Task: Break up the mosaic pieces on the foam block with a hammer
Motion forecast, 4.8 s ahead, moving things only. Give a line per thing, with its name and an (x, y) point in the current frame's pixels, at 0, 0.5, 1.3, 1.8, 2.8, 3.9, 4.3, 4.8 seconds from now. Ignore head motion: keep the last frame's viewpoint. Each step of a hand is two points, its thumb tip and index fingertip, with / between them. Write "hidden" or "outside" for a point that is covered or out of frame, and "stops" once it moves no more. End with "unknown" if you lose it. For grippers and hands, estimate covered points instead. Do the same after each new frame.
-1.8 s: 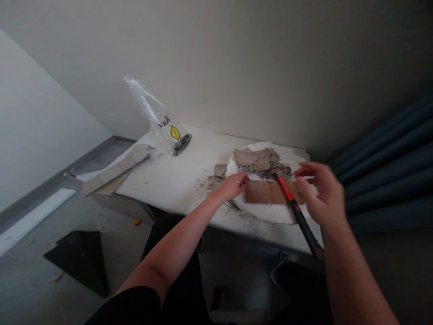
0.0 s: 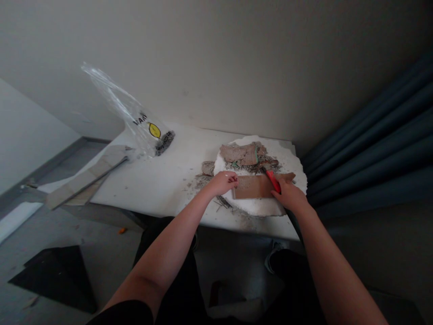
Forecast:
hammer with red and black handle: (279, 191) (279, 191) (277, 192) (286, 190) (264, 202) stops
right hand: (272, 190)/(276, 177) (272, 191)/(276, 178) (273, 194)/(273, 188) (275, 193)/(276, 187) (267, 218)/(262, 191) (263, 219)/(257, 192) stops

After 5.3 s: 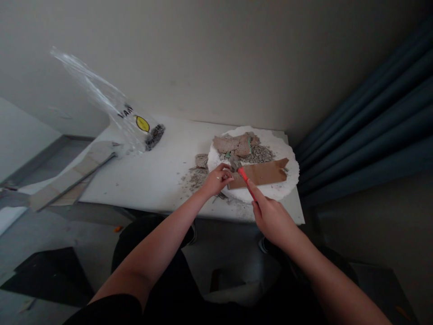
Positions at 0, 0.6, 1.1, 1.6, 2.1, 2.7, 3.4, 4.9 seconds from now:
hammer with red and black handle: (252, 190) (251, 192) (253, 191) (249, 196) (260, 188) (270, 189) stops
left hand: (233, 178)/(231, 179) (234, 179)/(230, 181) (231, 186)/(230, 174) (232, 187)/(230, 174) (205, 179)/(207, 175) (210, 194)/(212, 195) (201, 184)/(204, 184) (232, 173)/(231, 177)
right hand: (256, 204)/(249, 179) (255, 206)/(249, 181) (254, 205)/(249, 180) (253, 207)/(247, 184) (260, 199)/(257, 175) (268, 192)/(264, 173) stops

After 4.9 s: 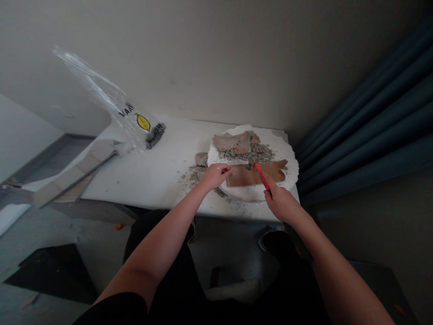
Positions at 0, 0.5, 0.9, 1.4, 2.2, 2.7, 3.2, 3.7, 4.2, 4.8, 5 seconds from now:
hammer with red and black handle: (267, 186) (267, 186) (267, 186) (267, 185) (254, 189) (253, 190) (254, 189) (250, 193) (264, 188) stops
left hand: (232, 172)/(231, 176) (232, 173)/(231, 178) (233, 173)/(232, 177) (233, 174)/(232, 177) (234, 177)/(231, 180) (234, 177)/(232, 179) (235, 181)/(233, 173) (214, 176)/(216, 168) (214, 193)/(214, 190) (215, 194)/(219, 195) (212, 194)/(216, 193)
right hand: (266, 191)/(263, 172) (266, 192)/(263, 172) (266, 192)/(263, 172) (266, 192)/(262, 172) (256, 203)/(249, 177) (256, 203)/(250, 179) (256, 202)/(250, 178) (254, 206)/(246, 181) (263, 196)/(260, 174) stops

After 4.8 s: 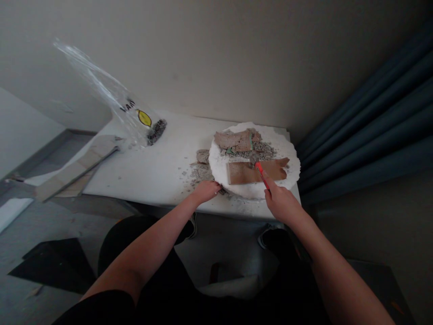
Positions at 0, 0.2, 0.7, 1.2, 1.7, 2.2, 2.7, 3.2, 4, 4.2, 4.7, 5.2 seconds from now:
left hand: (216, 191)/(220, 192) (213, 191)/(216, 190) (226, 173)/(224, 169) (231, 173)/(236, 173) (235, 171)/(236, 172) (238, 169)/(238, 169) (237, 172)/(238, 172) (237, 172)/(238, 172) (237, 173)/(237, 173) (237, 173)/(238, 174) (237, 174)/(237, 161) (237, 175)/(236, 161)

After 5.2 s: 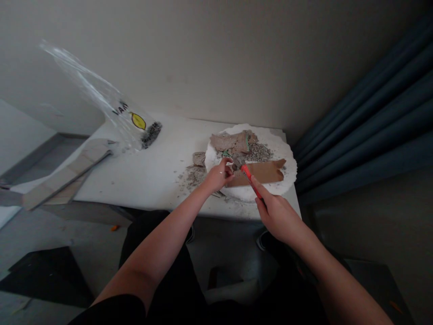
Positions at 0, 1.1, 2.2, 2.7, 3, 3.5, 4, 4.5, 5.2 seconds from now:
left hand: (233, 177)/(233, 163) (226, 174)/(228, 160) (209, 196)/(211, 192) (203, 187)/(205, 185) (218, 173)/(221, 172) (237, 176)/(236, 178) (234, 173)/(234, 173) (235, 174)/(235, 174) (235, 175)/(234, 162)
right hand: (259, 200)/(253, 175) (257, 203)/(251, 178) (261, 197)/(259, 174) stops

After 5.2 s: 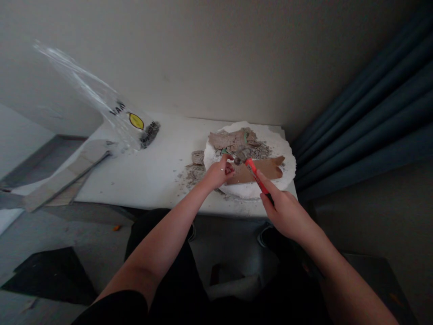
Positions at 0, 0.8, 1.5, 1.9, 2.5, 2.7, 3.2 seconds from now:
hammer with red and black handle: (263, 186) (255, 189) stops
left hand: (233, 174)/(233, 161) (233, 175)/(232, 163) (230, 175)/(229, 160) (222, 171)/(226, 160) (203, 172)/(204, 168) (200, 184)/(202, 185) (206, 188)/(207, 189)
right hand: (262, 195)/(258, 169) (257, 201)/(250, 176) stops

